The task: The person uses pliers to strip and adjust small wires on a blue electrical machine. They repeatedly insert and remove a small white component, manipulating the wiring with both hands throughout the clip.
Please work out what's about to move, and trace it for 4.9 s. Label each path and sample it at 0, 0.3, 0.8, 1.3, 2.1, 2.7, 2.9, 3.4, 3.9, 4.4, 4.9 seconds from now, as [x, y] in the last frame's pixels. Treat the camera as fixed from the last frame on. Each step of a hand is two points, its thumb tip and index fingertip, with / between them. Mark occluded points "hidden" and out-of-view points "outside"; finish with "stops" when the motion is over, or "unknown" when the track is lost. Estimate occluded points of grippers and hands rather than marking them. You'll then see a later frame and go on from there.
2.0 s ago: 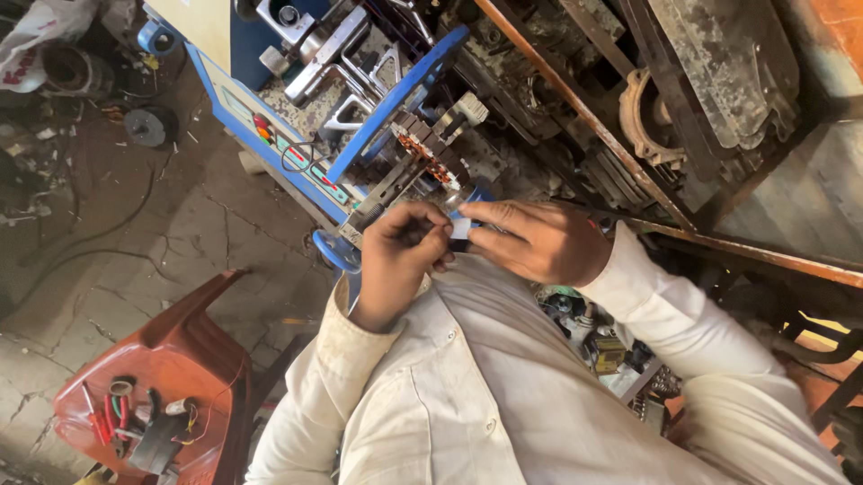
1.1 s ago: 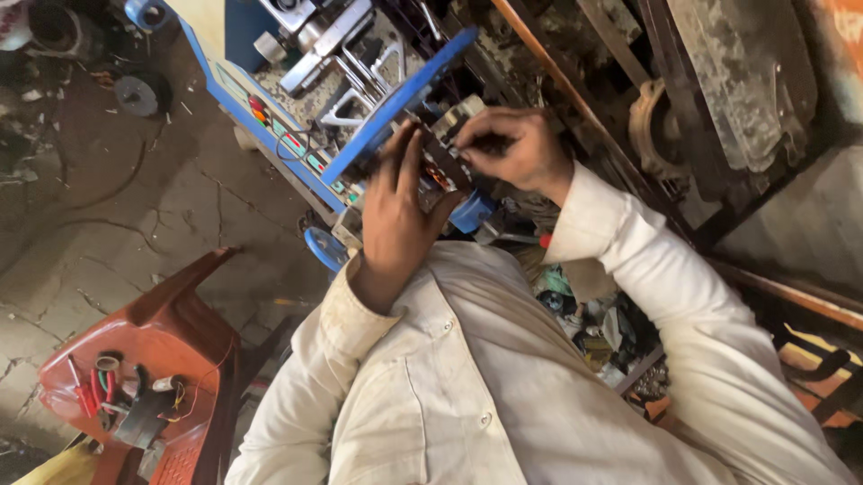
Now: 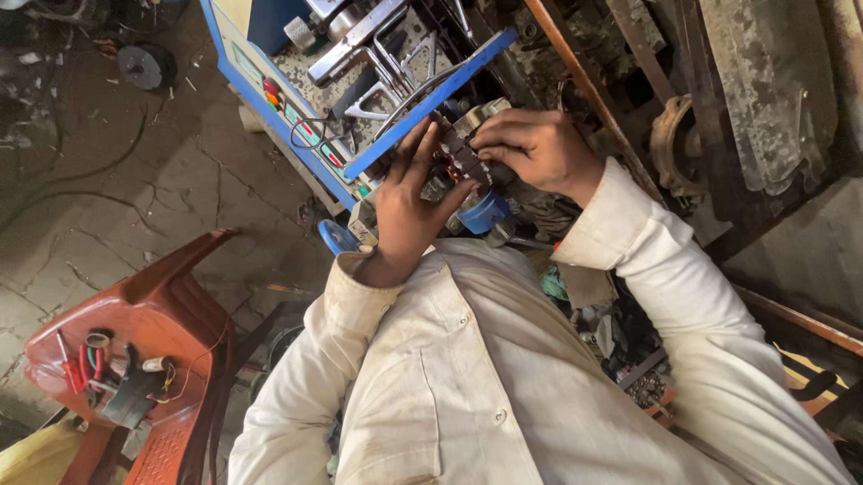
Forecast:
small white insulation paper piece: hidden hidden hidden hidden hidden hidden hidden [461, 178] [447, 205] [433, 235] [287, 249]
left hand: [473, 179]/[434, 121] [449, 167]/[435, 123] [453, 168]/[439, 122] [468, 179]/[443, 119] [451, 158]/[432, 107] [450, 169]/[432, 129] [462, 182]/[441, 165] [466, 188]/[449, 171] [453, 191]/[449, 182] [420, 247]/[415, 232] [282, 256]/[273, 248]
right hand: [485, 152]/[480, 140] [495, 166]/[482, 150] [499, 182]/[486, 147] [499, 173]/[495, 151] [494, 140]/[490, 126] [499, 163]/[495, 151] [500, 164]/[495, 150] [497, 186]/[481, 167] [544, 177]/[540, 136] [440, 238]/[442, 223] [286, 267]/[298, 256]

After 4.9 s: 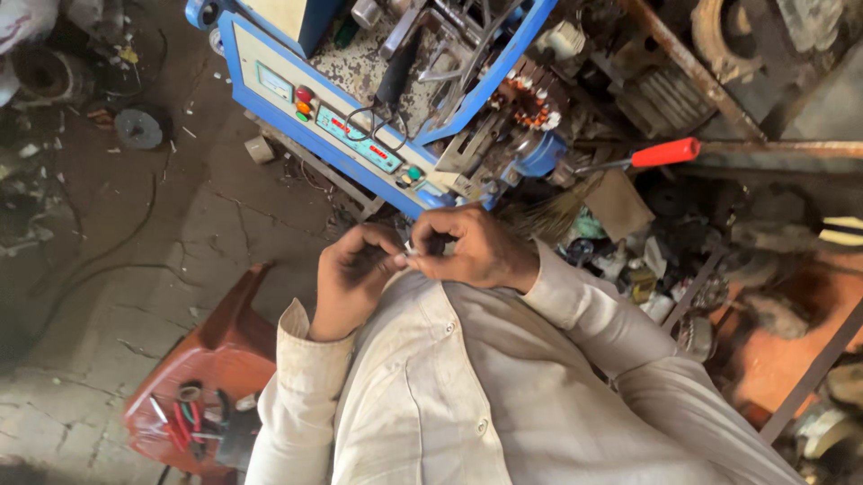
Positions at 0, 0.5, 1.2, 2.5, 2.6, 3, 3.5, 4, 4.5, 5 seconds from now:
small white insulation paper piece: [409, 249] [329, 219] [312, 239] [349, 125] [351, 126] [353, 127] [348, 138] [328, 187] [353, 184] [459, 196]
large black metal scissors: [388, 94] [388, 94] [412, 64] [404, 189] [405, 189] [407, 191] [416, 176] [418, 71] [419, 106] [419, 106]
left hand: [404, 258]/[395, 253] [320, 223]/[307, 219] [307, 235]/[306, 231] [341, 132]/[337, 117] [342, 132]/[338, 118] [343, 133]/[340, 119] [349, 140]/[336, 129] [324, 189]/[328, 186] [343, 182]/[344, 180] [448, 194]/[449, 189]
right hand: [416, 266]/[422, 252] [343, 217]/[339, 209] [381, 97]/[418, 70] [426, 255]/[403, 198] [427, 255]/[403, 199] [424, 255]/[405, 202] [410, 217]/[419, 173] [405, 103]/[412, 94] [376, 199]/[371, 172] [473, 199]/[476, 193]

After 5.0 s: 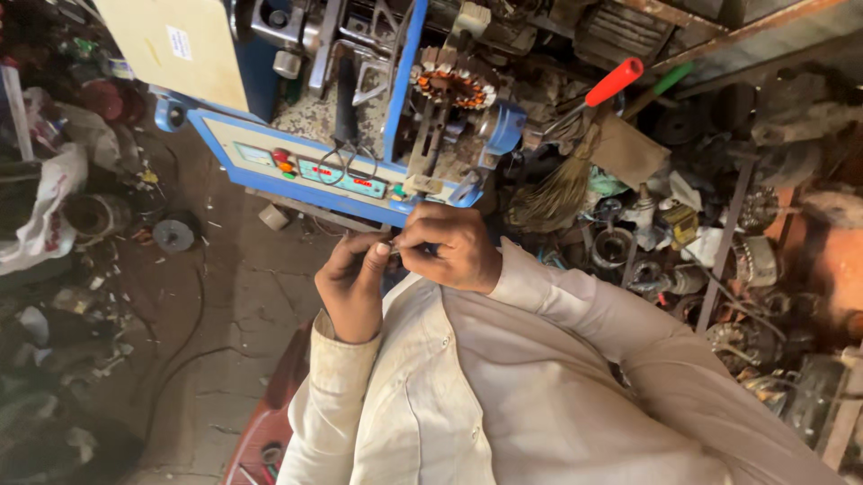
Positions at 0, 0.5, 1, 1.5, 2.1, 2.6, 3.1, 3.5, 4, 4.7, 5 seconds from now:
small white insulation paper piece: [392, 247] [426, 218] [438, 239] [451, 232] [455, 201] [465, 208] [441, 205] [399, 238] [465, 199] [487, 207] [497, 216]
left hand: [384, 246]/[386, 239] [417, 215]/[416, 212] [433, 238]/[428, 234] [442, 226]/[443, 226] [444, 195]/[424, 179] [465, 222]/[454, 208] [449, 209]/[445, 214] [393, 247]/[389, 245] [458, 238]/[458, 220] [484, 218]/[473, 208] [491, 227]/[486, 215]
right hand: [403, 247]/[401, 242] [440, 214]/[441, 203] [450, 229]/[458, 218] [454, 221]/[458, 211] [459, 203]/[468, 186] [468, 205]/[460, 182] [445, 201]/[456, 191] [472, 93]/[484, 83] [479, 214]/[489, 203] [505, 206]/[492, 195] [515, 226]/[508, 207]

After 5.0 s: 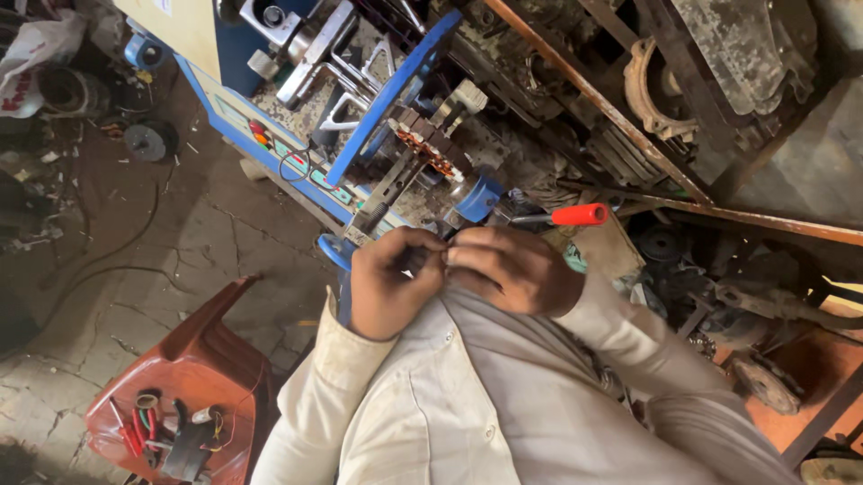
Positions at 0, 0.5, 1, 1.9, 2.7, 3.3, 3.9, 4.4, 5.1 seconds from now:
small white insulation paper piece: [446, 251] [479, 168] [438, 137] [433, 136] hidden hidden hidden hidden hidden
left hand: [438, 258]/[437, 245] [449, 200]/[428, 159] [445, 173]/[395, 111] [438, 173]/[391, 110] [419, 161]/[392, 107] [416, 153]/[382, 102] [435, 166]/[381, 98] [428, 159]/[391, 103] [422, 207]/[410, 195]
right hand: [460, 266]/[457, 247] [489, 168]/[483, 156] [449, 138]/[444, 127] [439, 130]/[431, 121] [461, 159]/[453, 139] [449, 134]/[443, 123] [449, 130]/[443, 121] [465, 140]/[444, 125] [496, 187]/[492, 151]

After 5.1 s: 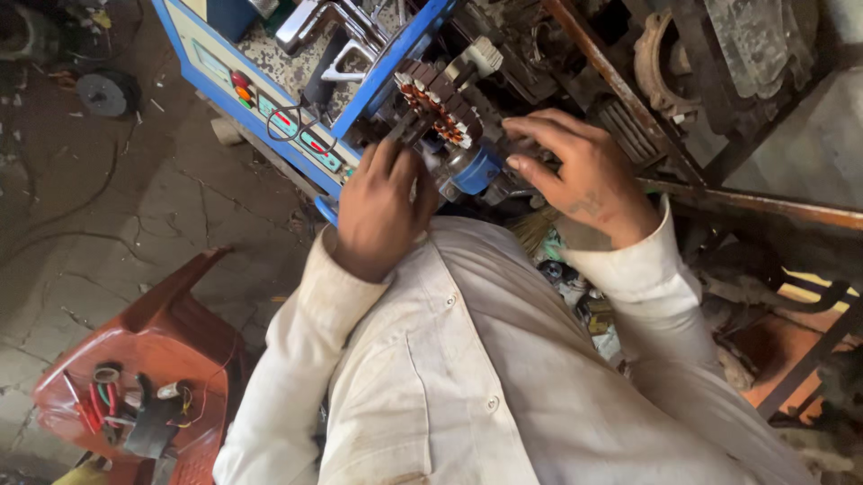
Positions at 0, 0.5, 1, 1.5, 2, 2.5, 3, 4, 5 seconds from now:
small white insulation paper piece: hidden [256, 252] [163, 276] [230, 265] [191, 219] [120, 218] [107, 215] [114, 173] [98, 142]
large black metal scissors: [311, 97] [311, 97] [311, 97] [311, 97] [311, 97] [328, 76] [321, 138] [232, 213] [199, 227]
left hand: [432, 177]/[421, 162] [260, 261]/[250, 245] [164, 275]/[163, 266] [201, 273]/[197, 272] [183, 222]/[176, 220] [111, 220]/[108, 219] [116, 218]/[109, 203] [133, 180]/[111, 159] [84, 152]/[92, 131]
right hand: [510, 160]/[508, 122] [264, 258]/[258, 239] [159, 272]/[156, 263] [252, 260]/[253, 256] [233, 175]/[238, 170] [298, 93]/[323, 79] [300, 126]/[321, 100] [244, 253]/[238, 210] [216, 282]/[209, 226]

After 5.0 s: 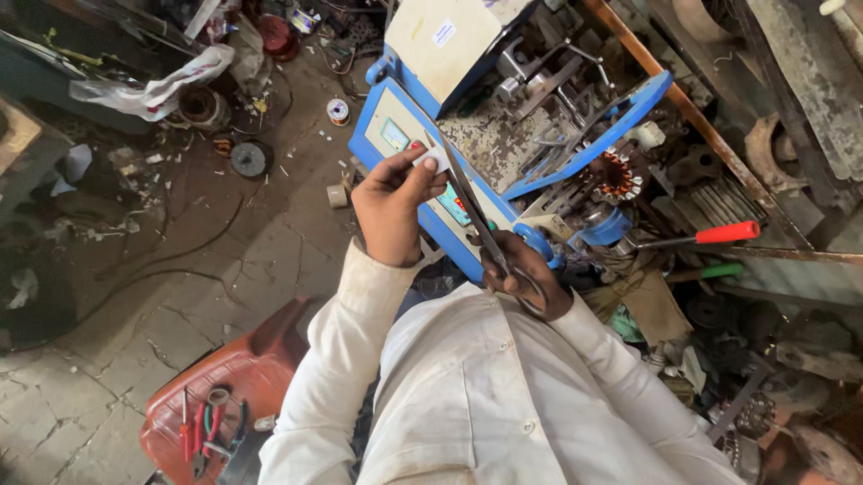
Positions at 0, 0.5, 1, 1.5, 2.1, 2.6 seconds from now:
small white insulation paper piece: [433, 159] [411, 162] [391, 154] [390, 182] [396, 204] [525, 226]
large black metal scissors: [487, 237] [470, 244] [445, 243] [454, 198] [483, 142] [562, 131]
left hand: [428, 165]/[425, 151] [407, 166]/[405, 155] [389, 157]/[389, 148] [392, 185]/[372, 170] [389, 207]/[374, 185] [515, 228]/[510, 216]
right hand: [509, 284]/[475, 240] [466, 294]/[454, 248] [434, 285]/[432, 245] [435, 216]/[459, 200] [456, 171]/[478, 156] [544, 224]/[546, 220]

